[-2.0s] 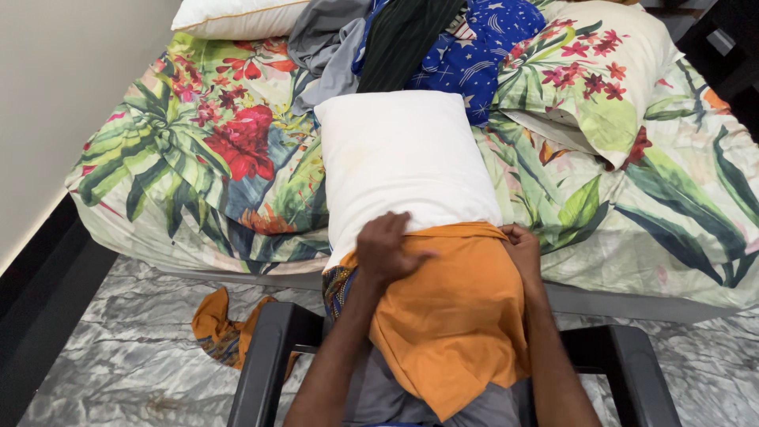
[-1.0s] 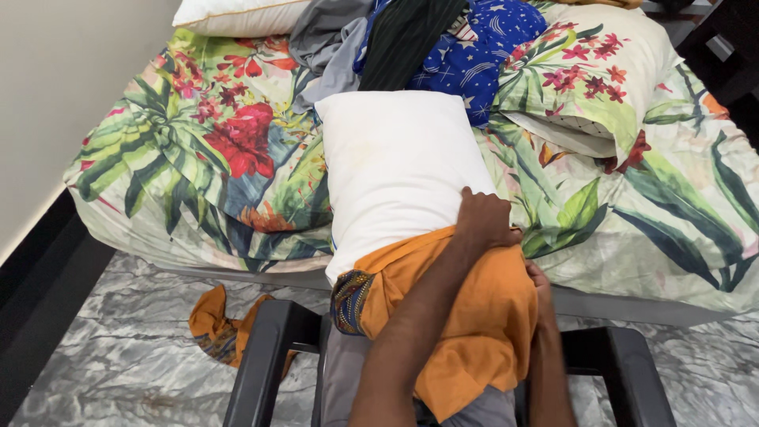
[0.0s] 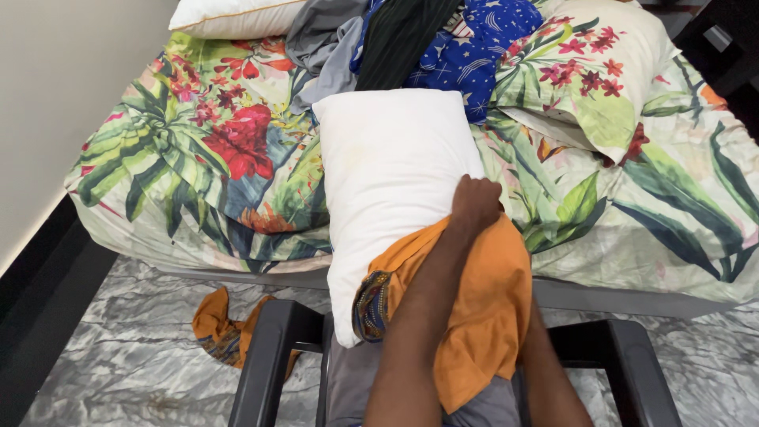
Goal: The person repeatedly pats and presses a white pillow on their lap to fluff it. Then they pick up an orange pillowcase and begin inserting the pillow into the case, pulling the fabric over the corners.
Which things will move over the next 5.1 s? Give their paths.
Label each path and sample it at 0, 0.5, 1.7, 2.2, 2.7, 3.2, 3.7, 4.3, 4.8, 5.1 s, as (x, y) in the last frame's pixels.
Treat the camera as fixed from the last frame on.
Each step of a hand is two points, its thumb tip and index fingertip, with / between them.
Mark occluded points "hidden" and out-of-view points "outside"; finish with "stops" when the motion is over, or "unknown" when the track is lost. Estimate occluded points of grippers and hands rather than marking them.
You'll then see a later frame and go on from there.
plain white pillow: (401, 202) (403, 201) (406, 195) (412, 193) (410, 196) (411, 194) (406, 197) (413, 191) (413, 191) (453, 161)
orange pillowcase with patterned trim: (468, 306) (461, 308) (450, 310) (471, 309) (473, 310) (471, 302) (435, 316) (447, 310) (448, 310) (485, 289)
left hand: (498, 205)/(493, 201) (486, 222)/(484, 200) (354, 316)/(327, 301) (377, 295)/(367, 281) (376, 305)/(377, 295) (358, 291)/(370, 284) (335, 296)/(334, 294) (349, 269)/(361, 257) (355, 252)/(368, 250) (408, 264)/(420, 260)
right hand: (499, 268)/(494, 262) (481, 258)/(494, 254) (502, 242)/(502, 235) (401, 307)/(394, 272) (381, 308)/(371, 298) (367, 270)/(360, 256) (443, 259)/(455, 240) (507, 240)/(506, 237) (504, 244)/(486, 242) (527, 191)/(522, 180)

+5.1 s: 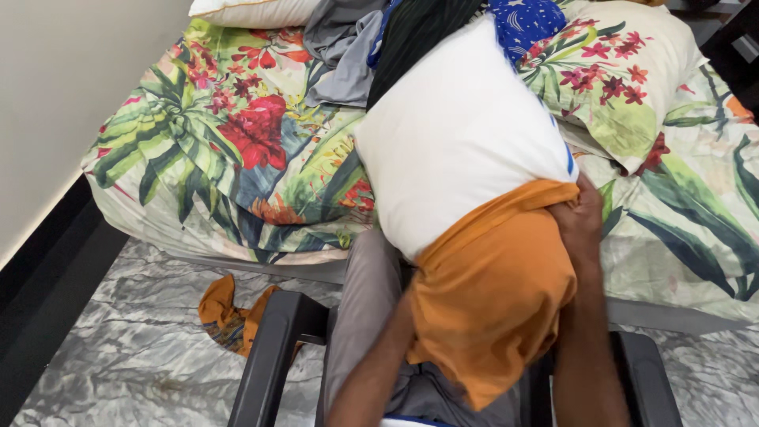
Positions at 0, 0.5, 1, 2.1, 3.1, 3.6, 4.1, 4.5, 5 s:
plain white pillow: (468, 160) (427, 203) (423, 210) (414, 222) (411, 205) (413, 198) (426, 205) stops
orange pillowcase with patterned trim: (492, 291) (498, 293) (490, 318) (470, 338) (488, 293) (480, 284) (472, 304) (484, 318) (479, 353)
left hand: (415, 261)/(427, 257) (444, 266)/(454, 261) (373, 277)/(373, 270) (482, 283)/(473, 280) (486, 226)/(496, 256) (450, 225)/(455, 234) (454, 236)/(466, 238) (458, 245)/(466, 247) (502, 310)/(479, 295)
right hand: (543, 195)/(539, 184) (390, 255)/(392, 247) (366, 284)/(366, 274) (518, 317)/(520, 312) (546, 230)/(542, 234) (515, 235)/(513, 242) (568, 410)/(537, 399) (530, 291)/(529, 271) (532, 288)/(531, 280)

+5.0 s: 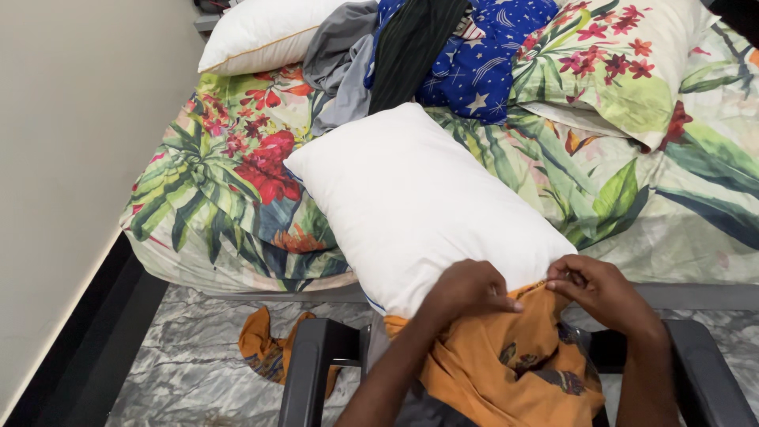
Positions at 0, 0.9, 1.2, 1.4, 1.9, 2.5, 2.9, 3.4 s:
orange pillowcase with patterned trim: (504, 362) (507, 364) (503, 375) (503, 358) (500, 338) (507, 326) (512, 312) (491, 324)
left hand: (520, 315)/(496, 302) (551, 277)/(538, 303) (557, 314)/(552, 299) (542, 264)/(540, 262) (493, 226)/(491, 226) (499, 217)/(486, 226) (481, 214)/(469, 219) (402, 239)/(401, 246)
right hand: (551, 287)/(550, 279) (548, 260)/(541, 248) (543, 274)/(532, 267) (540, 294)/(531, 276) (563, 268)/(547, 274) (551, 228)/(554, 230) (522, 191)/(527, 193) (444, 274)/(454, 242)

